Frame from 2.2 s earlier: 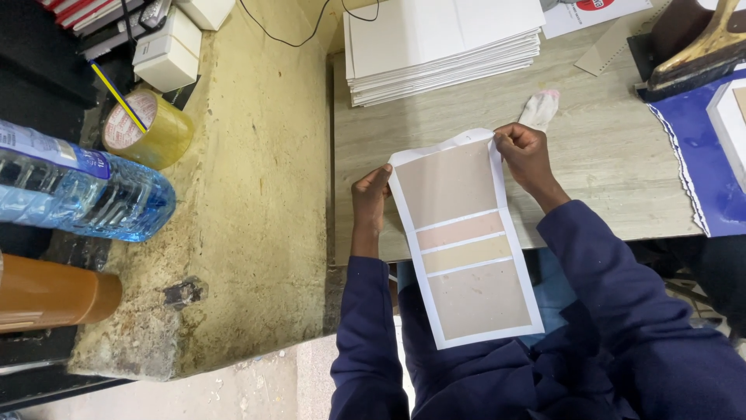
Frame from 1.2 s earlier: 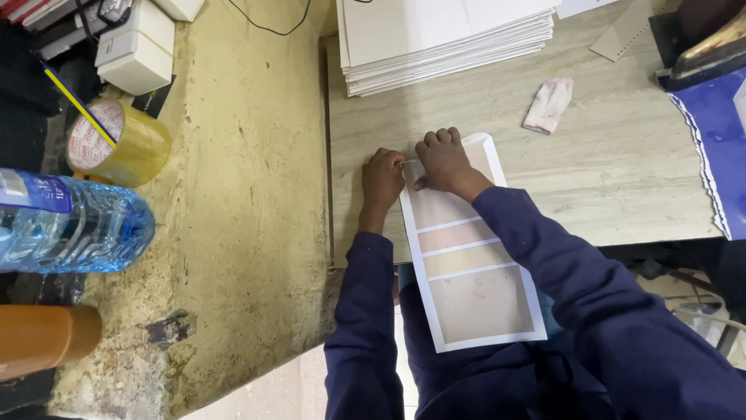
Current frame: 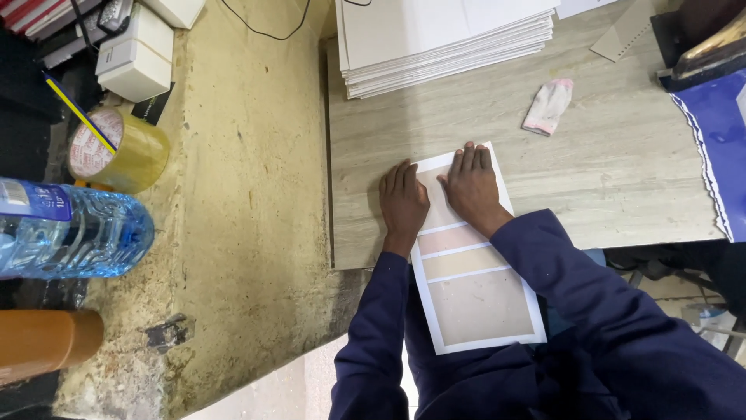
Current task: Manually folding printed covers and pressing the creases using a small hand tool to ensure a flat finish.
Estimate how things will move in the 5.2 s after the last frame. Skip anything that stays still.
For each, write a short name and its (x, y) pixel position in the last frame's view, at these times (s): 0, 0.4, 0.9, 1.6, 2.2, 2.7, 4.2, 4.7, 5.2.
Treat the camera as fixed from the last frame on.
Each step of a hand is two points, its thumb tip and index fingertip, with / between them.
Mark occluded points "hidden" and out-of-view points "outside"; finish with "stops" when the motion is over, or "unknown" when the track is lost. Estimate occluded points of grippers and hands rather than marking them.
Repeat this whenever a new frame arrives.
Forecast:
white cover with cardboard panels and a pink strip: (466, 247) (468, 250) (469, 244) (467, 250) (482, 258) (375, 99) (459, 159) stops
small pink and white cloth: (548, 106) (547, 107) (406, 144) (552, 124) (559, 141) (595, 155) (451, 95) (468, 179) (425, 105)
left hand: (415, 181)/(415, 166) (417, 179)/(419, 168) (418, 182)/(420, 177) (386, 216)/(385, 214) (446, 264)/(438, 244) (400, 202)/(375, 161) (429, 173)/(406, 156) (427, 174)/(407, 158) (415, 174)/(408, 160)
right hand: (437, 175)/(458, 151) (550, 123)/(541, 109) (413, 156)/(413, 143) (541, 134)/(556, 135) (547, 153)/(563, 153) (626, 130)/(614, 162) (450, 112)/(451, 116) (471, 196)/(470, 199) (428, 123)/(425, 119)

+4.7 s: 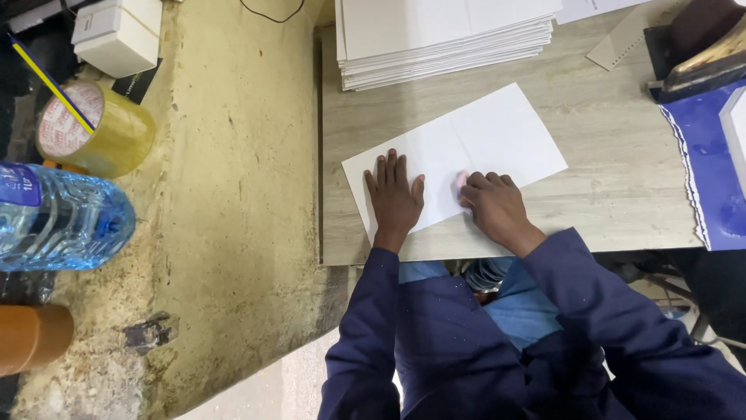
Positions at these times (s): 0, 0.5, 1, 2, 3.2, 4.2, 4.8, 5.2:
small pink and white cloth: (464, 183) (423, 105) (436, 192) (434, 189) (533, 104) (559, 121) (541, 96) (557, 111)
left hand: (422, 176)/(403, 158) (411, 176)/(403, 160) (394, 182)/(398, 162) (388, 178)/(390, 165) (384, 180)/(366, 164) (387, 181)/(365, 161) stops
right hand: (466, 200)/(465, 203) (424, 124)/(421, 120) (445, 209)/(439, 208) (438, 206)/(437, 206) (508, 111)/(520, 114) (541, 130)/(552, 132) (519, 103)/(532, 107) (536, 118)/(548, 123)

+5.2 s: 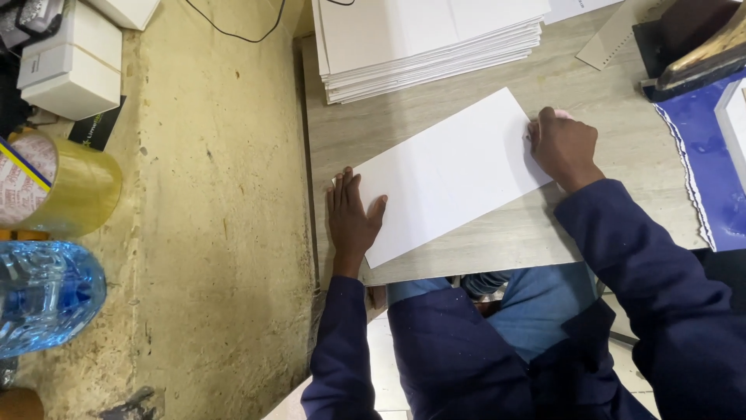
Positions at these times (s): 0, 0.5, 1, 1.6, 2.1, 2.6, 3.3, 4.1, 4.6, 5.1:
small pink and white cloth: (555, 118) (394, 172) (521, 129) (438, 207) (429, 226) (479, 113) (469, 193) (408, 139) (422, 204) (495, 183)
left hand: (387, 199)/(359, 178) (359, 194)/(356, 179) (356, 197)/(354, 184) (352, 201)/(354, 184) (355, 201)/(355, 184) (354, 199)/(355, 185) (357, 199)/(355, 183) stops
right hand: (534, 126)/(546, 130) (391, 180)/(391, 166) (496, 139)/(506, 138) (424, 220)/(426, 210) (420, 235)/(424, 233) (458, 122)/(463, 123) (458, 210)/(453, 206) (395, 158)/(393, 152) (413, 214)/(415, 206) (486, 199)/(490, 197)

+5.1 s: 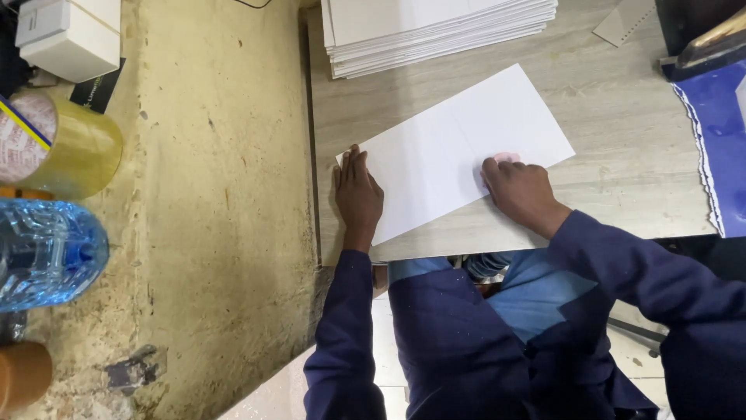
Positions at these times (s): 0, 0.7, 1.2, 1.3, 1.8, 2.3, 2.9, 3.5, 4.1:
small pink and white cloth: (501, 161) (474, 159) (487, 106) (459, 116) (480, 186) (434, 144) (437, 162) (405, 200) (556, 110)
right hand: (491, 178)/(495, 175) (462, 173)/(466, 170) (468, 118)/(476, 115) (442, 133)/(447, 127) (467, 199)/(473, 195) (426, 162)/(429, 158) (428, 182)/(430, 178) (399, 208)/(401, 200) (529, 117)/(541, 119)

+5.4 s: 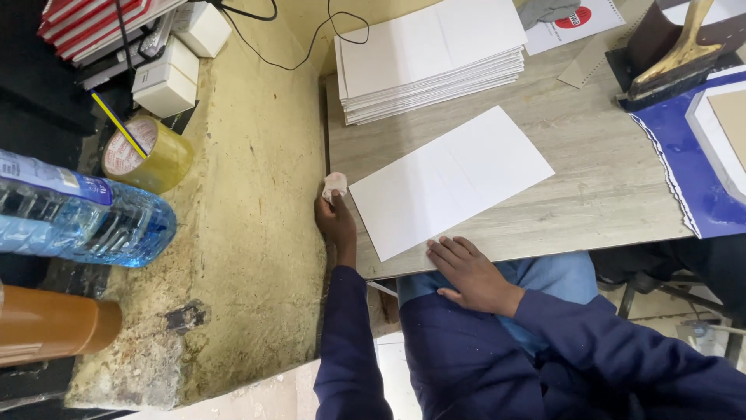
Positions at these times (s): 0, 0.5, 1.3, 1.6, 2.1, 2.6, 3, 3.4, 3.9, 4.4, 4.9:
white cover with cardboard panels and a pink strip: (449, 182) (447, 183) (452, 103) (451, 63) (432, 47) stops
small pink and white cloth: (335, 184) (336, 187) (343, 188) (345, 182) (348, 183) (402, 213) (457, 121) (468, 103) stops
white cover with cardboard panels and tan strips: (727, 128) (727, 128) (727, 128) (727, 128) (727, 128) (727, 128) (727, 128) (535, 225) (512, 261) (554, 226) (489, 233)
left hand: (334, 188)/(336, 200) (333, 187)/(336, 199) (339, 188)/(344, 195) (343, 185)/(346, 194) (346, 186)/(348, 194) (402, 229)/(414, 225) (474, 266)/(479, 261) (506, 286)/(501, 271) (461, 272)/(443, 261) (448, 223)/(440, 219) (381, 224)/(380, 212)
right hand: (436, 292)/(427, 253) (413, 296)/(418, 234) (545, 41)/(539, 28) (514, 58)/(510, 66) (446, 87)/(444, 87) (403, 218)/(398, 214) (480, 127)/(487, 115) (519, 173)/(533, 156) (503, 203)/(503, 199) (542, 172)/(520, 180) (601, 150)/(561, 180)

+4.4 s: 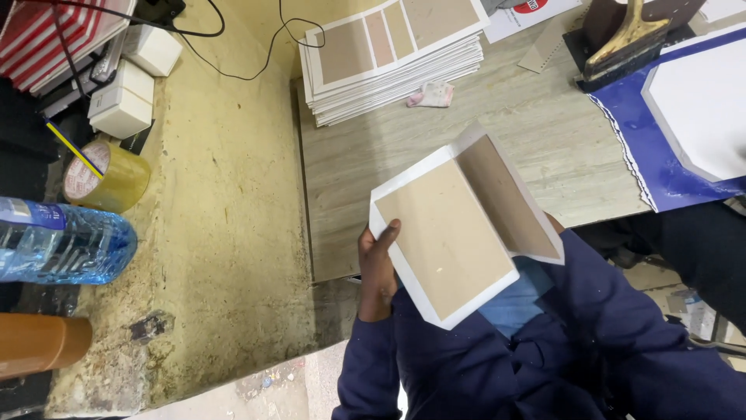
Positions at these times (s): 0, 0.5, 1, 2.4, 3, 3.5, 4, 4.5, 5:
white cover with cardboard panels and tan strips: (476, 216) (420, 223) (403, 209) (392, 191) (386, 189) (378, 187) (375, 191) (376, 190) (370, 194)
left hand: (400, 217)/(396, 214) (347, 222)/(348, 210) (340, 201)/(327, 189) (403, 190)/(403, 178) (397, 187)/(389, 160) (393, 186)/(392, 176) (375, 193)/(364, 180) (365, 194)/(365, 187) (363, 196)/(355, 187)
right hand: (495, 160)/(476, 170) (553, 134)/(519, 166) (494, 159)/(487, 146) (408, 181)/(418, 174) (409, 182)/(413, 169) (405, 179)/(416, 151) (407, 179)/(416, 172) (419, 175)/(435, 148) (427, 172)/(438, 153)

